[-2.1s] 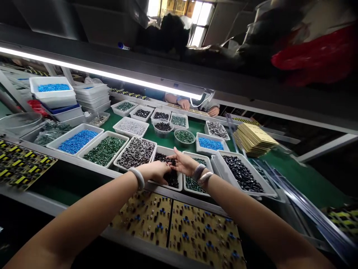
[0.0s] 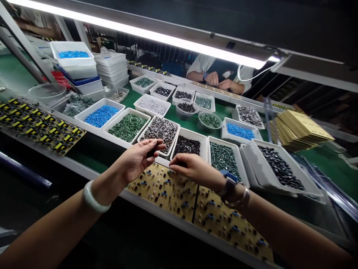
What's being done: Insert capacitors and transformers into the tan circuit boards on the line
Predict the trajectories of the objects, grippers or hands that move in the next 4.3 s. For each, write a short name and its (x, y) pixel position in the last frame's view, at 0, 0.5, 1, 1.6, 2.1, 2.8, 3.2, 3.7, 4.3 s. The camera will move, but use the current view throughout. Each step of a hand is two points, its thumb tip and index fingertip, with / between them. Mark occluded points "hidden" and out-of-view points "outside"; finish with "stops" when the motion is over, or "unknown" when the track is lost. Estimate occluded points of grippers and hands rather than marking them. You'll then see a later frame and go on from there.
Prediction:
handful of small dark capacitors: (152, 151) (145, 158) (133, 155) (140, 158) (142, 161) (135, 164) (134, 166) (131, 164) (136, 165)
handful of small dark capacitors: (179, 164) (175, 165) (173, 166) (179, 164) (178, 168) (171, 177) (167, 177) (168, 176) (175, 172)
left hand: (156, 142)/(161, 141) (152, 151)/(155, 144) (146, 154)/(146, 154) (148, 159)/(148, 160) (150, 159)/(151, 158) (146, 154)/(152, 154) (145, 158)/(149, 157) (146, 165)/(145, 165) (145, 166)/(144, 168)
right hand: (170, 167)/(170, 168) (168, 168)/(169, 170) (166, 168)/(166, 170) (175, 159)/(178, 167) (173, 168)/(170, 169) (165, 179)/(163, 179) (163, 178)/(163, 181) (163, 178)/(165, 178) (169, 174)/(167, 174)

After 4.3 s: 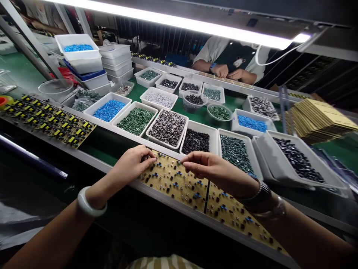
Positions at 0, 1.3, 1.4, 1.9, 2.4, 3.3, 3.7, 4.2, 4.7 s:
handful of small dark capacitors: (147, 158) (146, 162) (144, 163) (142, 164) (140, 168) hidden hidden hidden hidden
handful of small dark capacitors: (188, 164) (183, 170) (183, 170) (181, 170) (184, 165) (201, 169) (206, 172) (210, 178) (222, 181)
left hand: (156, 159)/(155, 161) (156, 158)/(157, 157) (155, 156)/(156, 159) (153, 160)/(155, 157) (152, 167)/(151, 168) (147, 173)/(150, 174) (150, 171)/(150, 172) (148, 171)/(150, 173) (152, 173)/(157, 168)
right hand: (183, 165)/(180, 166) (177, 171)/(178, 173) (177, 171)/(177, 173) (175, 171)/(176, 172) (175, 166)/(172, 167) (198, 164)/(189, 164) (204, 170)/(194, 168) (208, 176)/(198, 173) (216, 181)/(209, 178)

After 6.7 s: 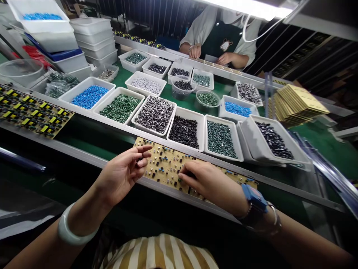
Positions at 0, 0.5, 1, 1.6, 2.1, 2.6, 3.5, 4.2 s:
handful of small dark capacitors: (139, 158) (140, 165) (144, 161) (149, 165) (153, 167) (156, 169) (175, 163) (168, 166)
handful of small dark capacitors: (186, 174) (190, 171) (217, 178) (216, 181) (218, 180) (223, 187) (218, 189) (214, 187)
left hand: (143, 153)/(152, 147) (147, 154)/(155, 150) (157, 161)/(161, 154) (156, 167)/(158, 168) (156, 165)/(155, 170) (169, 169)/(172, 164) (177, 157)/(186, 152) (168, 155)/(179, 156)
right hand: (180, 175)/(183, 178) (180, 173)/(184, 176) (211, 172)/(210, 181) (211, 180)/(202, 179) (214, 178)/(202, 175) (213, 186)/(211, 190) (207, 187)/(207, 189) (205, 186)/(208, 190)

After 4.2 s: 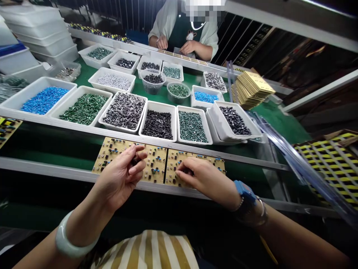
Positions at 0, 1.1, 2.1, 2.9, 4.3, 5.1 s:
handful of small dark capacitors: (135, 160) (136, 157) (150, 156) (140, 150) (147, 144) hidden
handful of small dark capacitors: (185, 172) (191, 163) (200, 160) (190, 158) (199, 157) (203, 158)
left hand: (136, 150)/(144, 148) (152, 156)/(151, 155) (152, 155)/(154, 159) (150, 137)/(153, 140) (158, 143)/(157, 144) (155, 143)/(154, 147)
right hand: (178, 172)/(180, 176) (186, 163)/(179, 158) (198, 150)/(195, 160) (179, 159)/(181, 161) (196, 149)/(186, 149) (199, 146)/(189, 150)

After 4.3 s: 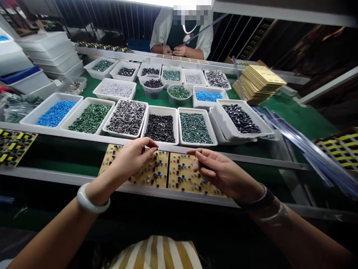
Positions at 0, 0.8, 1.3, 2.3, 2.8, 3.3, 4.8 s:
handful of small dark capacitors: (147, 149) hidden hidden (148, 148) (152, 153) (152, 159) (177, 156)
handful of small dark capacitors: (199, 161) (204, 161) (204, 160) (201, 155) (192, 149) (190, 152) (222, 147)
left hand: (158, 148)/(158, 149) (156, 148)/(155, 152) (150, 149)/(157, 151) (156, 146)/(160, 145) (153, 147)/(158, 141) (150, 153)/(159, 146) (198, 153)/(194, 148)
right hand: (195, 152)/(187, 153) (199, 149)/(190, 154) (199, 148)/(191, 154) (192, 153)/(195, 160) (183, 149)/(185, 154) (180, 154)/(181, 155) (220, 145)/(216, 137)

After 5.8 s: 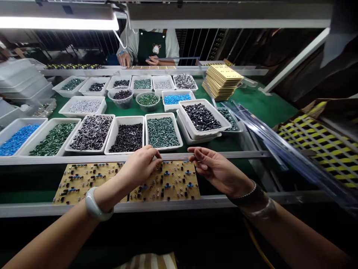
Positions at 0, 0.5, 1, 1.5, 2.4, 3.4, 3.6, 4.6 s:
handful of small dark capacitors: (153, 158) (152, 160) (151, 161) (150, 162) (146, 166) (152, 171) (154, 171) (152, 174)
handful of small dark capacitors: (197, 158) (195, 158) (193, 159) (193, 159) (189, 160) (192, 162) (191, 163) (195, 170)
left hand: (161, 159)/(160, 161) (160, 160)/(159, 162) (159, 158)/(164, 151) (154, 153)/(159, 152) (156, 158)/(160, 153) (161, 171)/(161, 172) (160, 172)/(161, 174) (164, 164)/(162, 167)
right hand: (195, 150)/(189, 153) (190, 153)/(185, 152) (186, 156)/(186, 160) (183, 159)/(185, 161) (182, 160)/(185, 165) (189, 154)/(183, 159) (188, 157)/(185, 161) (187, 171)/(189, 172)

